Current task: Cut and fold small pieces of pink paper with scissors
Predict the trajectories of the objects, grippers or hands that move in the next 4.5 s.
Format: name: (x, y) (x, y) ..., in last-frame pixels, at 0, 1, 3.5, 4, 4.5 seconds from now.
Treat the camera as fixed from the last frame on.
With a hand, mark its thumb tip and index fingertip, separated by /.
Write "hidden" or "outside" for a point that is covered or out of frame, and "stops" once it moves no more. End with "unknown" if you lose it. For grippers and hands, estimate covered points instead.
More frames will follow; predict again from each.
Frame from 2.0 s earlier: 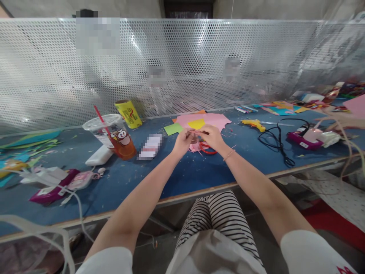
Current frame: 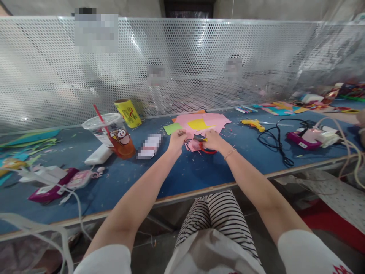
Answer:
small folded pink paper piece: (188, 135) (176, 125) stops
red-handled scissors: (204, 145) (199, 136) stops
left hand: (191, 135)/(187, 133) (178, 125)/(176, 123) stops
right hand: (202, 140)/(203, 136) (195, 137)/(195, 142) (193, 137)/(194, 142) (192, 137)/(194, 140) unknown

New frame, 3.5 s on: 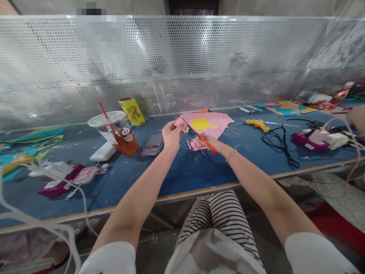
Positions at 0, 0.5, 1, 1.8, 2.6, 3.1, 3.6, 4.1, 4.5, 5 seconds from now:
left hand: (184, 125)/(182, 123) (184, 124)/(182, 123) (183, 123)/(182, 122) (183, 123)/(181, 122) (160, 133)/(159, 130) (181, 123)/(179, 123) (188, 127)/(185, 126) (189, 127)/(188, 126) (186, 126)/(185, 125) (186, 127)/(185, 127)

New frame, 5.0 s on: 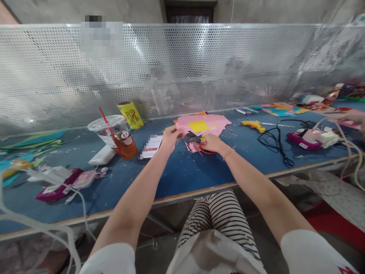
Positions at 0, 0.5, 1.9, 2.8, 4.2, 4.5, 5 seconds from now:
small folded pink paper piece: (182, 130) (191, 135) (192, 134) (193, 133) (191, 137) stops
left hand: (184, 130)/(183, 129) (194, 137)/(193, 135) (192, 135)/(191, 133) (192, 136)/(190, 130) (190, 134)/(190, 135) stops
right hand: (202, 145)/(204, 144) (196, 137)/(196, 133) (196, 135)/(195, 135) (198, 134)/(197, 133) (196, 137)/(194, 139) (196, 141)/(191, 140) (196, 142)/(190, 141)

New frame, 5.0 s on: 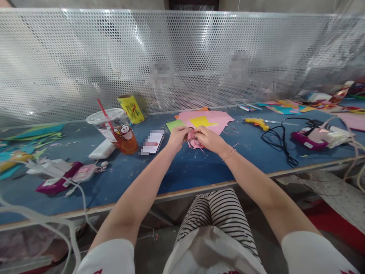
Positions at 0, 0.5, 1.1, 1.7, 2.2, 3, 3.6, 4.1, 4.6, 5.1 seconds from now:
small folded pink paper piece: (191, 133) (193, 131) (194, 131) (192, 127) (198, 127) stops
right hand: (197, 138)/(192, 137) (197, 131)/(198, 130) (196, 133)/(197, 128) (198, 131)/(197, 129) (203, 124)/(203, 127) (197, 131)/(196, 125) (199, 128)/(198, 123) (200, 129)/(201, 125) (198, 130)/(200, 130) (200, 132)/(197, 130)

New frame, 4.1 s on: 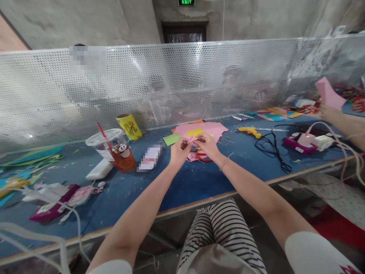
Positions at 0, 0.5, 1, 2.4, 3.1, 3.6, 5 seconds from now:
right hand: (195, 143)/(196, 139) (193, 144)/(195, 144) (195, 146)/(192, 144) (200, 146)/(191, 146) (196, 143)/(196, 139) (195, 143)/(193, 143) (194, 146)/(195, 146)

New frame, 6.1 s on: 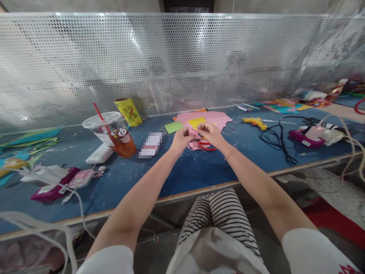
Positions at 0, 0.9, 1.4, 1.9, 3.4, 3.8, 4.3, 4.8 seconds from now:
left hand: (197, 136)/(195, 133) (193, 129)/(197, 131) (195, 130)/(193, 127) (195, 131)/(195, 129) (198, 134)/(198, 132) stops

